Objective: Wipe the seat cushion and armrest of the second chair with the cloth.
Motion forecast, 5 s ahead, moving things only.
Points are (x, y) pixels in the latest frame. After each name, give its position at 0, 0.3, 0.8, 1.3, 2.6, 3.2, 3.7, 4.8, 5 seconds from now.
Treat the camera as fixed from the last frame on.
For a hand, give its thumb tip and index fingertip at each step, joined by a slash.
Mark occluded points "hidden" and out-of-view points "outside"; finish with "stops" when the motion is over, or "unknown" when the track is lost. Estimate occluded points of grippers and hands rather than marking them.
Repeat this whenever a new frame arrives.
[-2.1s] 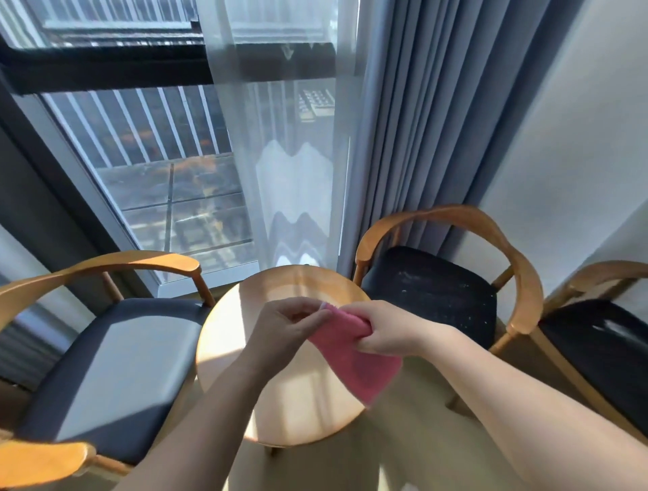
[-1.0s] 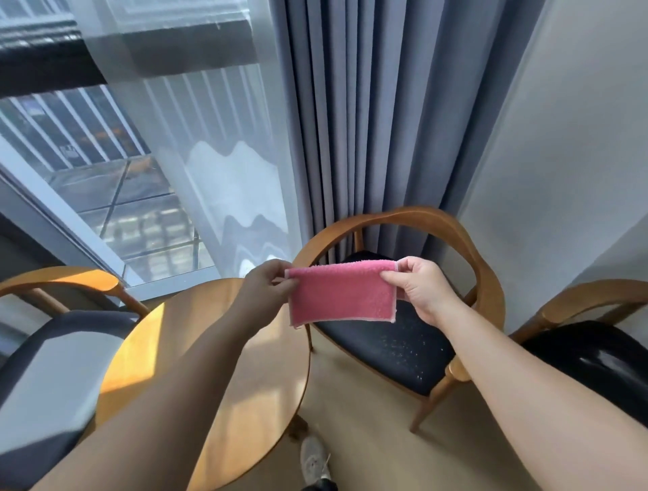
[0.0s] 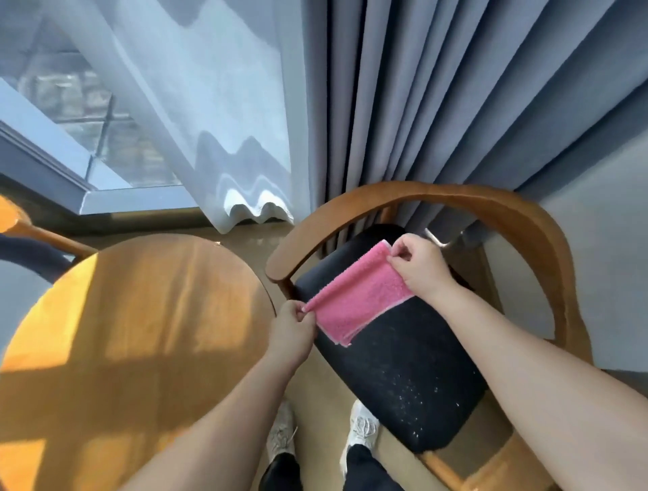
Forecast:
pink cleaning cloth: (358, 294) (350, 296) (337, 299) (341, 293) (343, 258) (346, 310) (351, 285) (372, 321) (372, 315)
left hand: (317, 307)/(315, 306) (325, 318)/(324, 318) (322, 297)/(324, 291) (309, 246)/(318, 225) (311, 244)/(322, 230) (324, 240)/(337, 221) (342, 226)/(354, 209) stops
right hand: (389, 254)/(392, 259) (359, 262)/(353, 261) (351, 278)/(342, 272) (332, 291)/(341, 271) (327, 250)/(334, 246) (329, 311)/(338, 296) (333, 283)/(344, 267) (355, 315)/(367, 305) (355, 310)/(368, 297)

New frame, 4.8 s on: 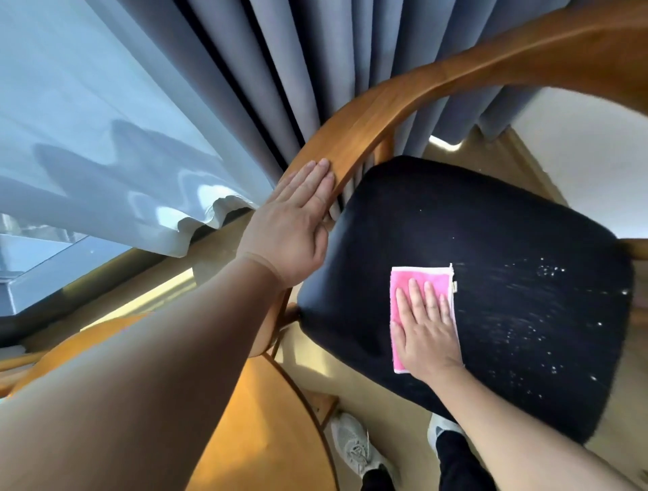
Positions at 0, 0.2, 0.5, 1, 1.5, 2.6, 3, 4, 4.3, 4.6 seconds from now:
pink cleaning cloth: (423, 316) (421, 307) (405, 243) (402, 201) (442, 299) (473, 199) (441, 308) (458, 305) (494, 220) (499, 222)
left hand: (322, 219)/(329, 174) (323, 218)/(330, 175) (319, 219)/(330, 175) (320, 217)/(330, 175) (331, 224)/(348, 188) (322, 221)/(343, 194) (325, 222)/(343, 196) (372, 332)/(396, 296) (401, 329)/(406, 298) (399, 330)/(405, 300)
right hand: (397, 319)/(406, 293) (393, 310)/(403, 281) (377, 240)/(387, 209) (376, 202)/(384, 174) (415, 301)/(431, 278) (450, 190)/(467, 172) (412, 305)/(436, 281) (433, 288)/(448, 259) (472, 203)/(480, 177) (479, 204)/(488, 178)

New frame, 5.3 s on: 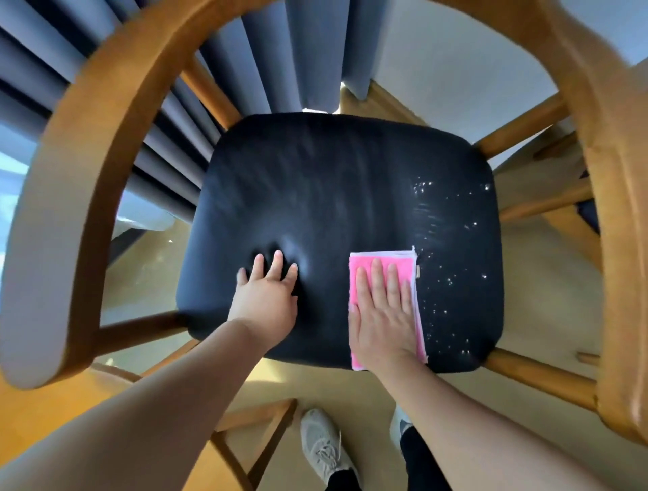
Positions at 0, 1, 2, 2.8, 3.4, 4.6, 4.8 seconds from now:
pink cleaning cloth: (385, 308) (402, 151) (435, 323) (448, 169) (473, 222) (402, 320) (365, 305)
left hand: (294, 289)/(293, 257) (311, 311)/(323, 265) (328, 311)/(340, 260) (345, 322)/(364, 277) (340, 318)/(363, 276) (186, 418)/(223, 380) (151, 433)/(195, 390)
right hand: (357, 304)/(366, 271) (383, 131)/(388, 108) (411, 314)/(426, 284) (429, 151)/(442, 125) (466, 207)/(494, 188) (376, 313)/(399, 282) (338, 300)/(357, 266)

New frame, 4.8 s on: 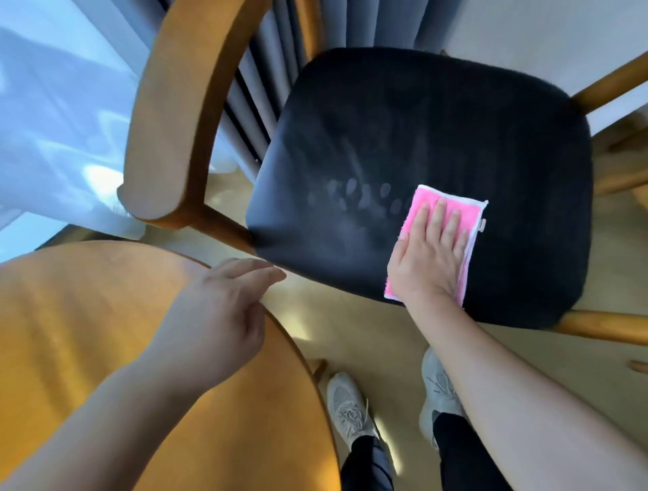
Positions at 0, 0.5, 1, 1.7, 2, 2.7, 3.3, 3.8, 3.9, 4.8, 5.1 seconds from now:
pink cleaning cloth: (436, 246) (343, 216) (336, 246) hidden hidden hidden (88, 89) (141, 176) (129, 159) (183, 21) (184, 18)
left hand: (244, 305)/(282, 279) (210, 309)/(244, 277) (202, 315)/(238, 279) unknown
right hand: (409, 237)/(432, 207) (311, 215)/(320, 179) (349, 279)/(312, 265) unknown

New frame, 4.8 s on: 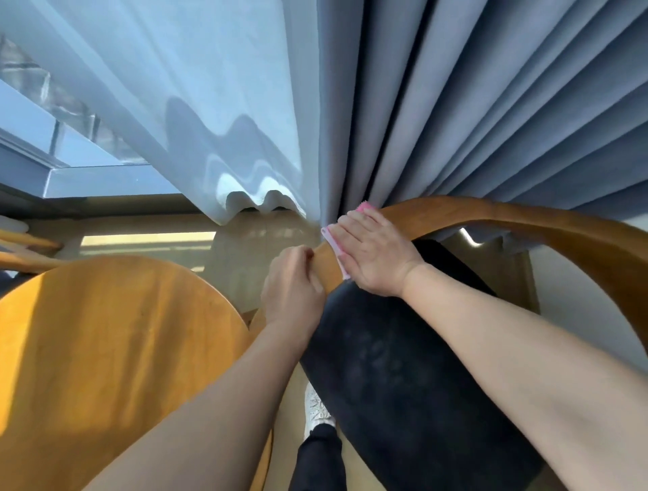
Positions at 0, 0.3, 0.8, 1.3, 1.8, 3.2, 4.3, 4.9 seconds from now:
pink cleaning cloth: (350, 235) (352, 234) (423, 217) (460, 217) (459, 212) (631, 250) outside outside
left hand: (306, 267)/(311, 258) (323, 248)/(323, 250) (336, 251)/(327, 238) (354, 257)/(355, 237) (420, 259)/(435, 207) (568, 274)/(617, 221) (557, 262)/(615, 223) (624, 319)/outside
right hand: (337, 250)/(336, 228) (340, 248)/(336, 226) (417, 211)/(419, 196) (454, 216)/(451, 179) (453, 226)/(451, 178) (623, 251)/(639, 214) outside outside

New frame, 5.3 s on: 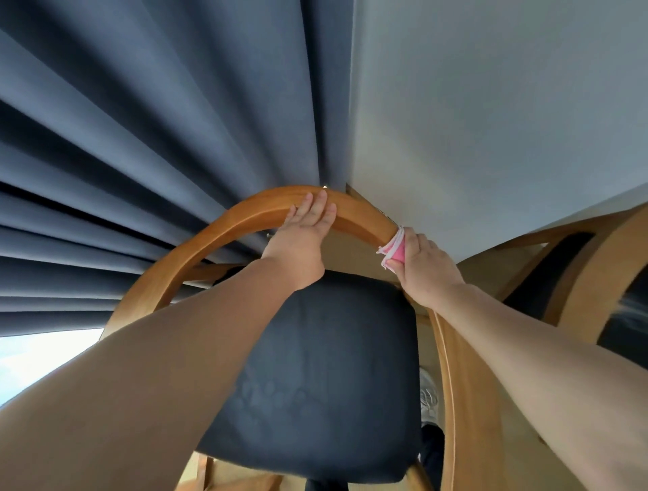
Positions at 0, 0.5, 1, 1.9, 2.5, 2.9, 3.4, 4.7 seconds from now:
pink cleaning cloth: (397, 250) (432, 294) (464, 365) (459, 364) (465, 451) (465, 489) outside (309, 317)
left hand: (304, 251)/(332, 194) (303, 250)/(334, 195) (319, 261)/(334, 200) (408, 337)/(454, 304) (406, 341)/(453, 302) (417, 389)/(469, 355) (423, 473)/(470, 437) (255, 432)/(258, 381)
right hand: (388, 258)/(405, 225) (424, 300)/(457, 266) (447, 373)/(494, 343) (448, 356)/(497, 341) (449, 463)/(499, 443) outside outside (332, 312)/(314, 307)

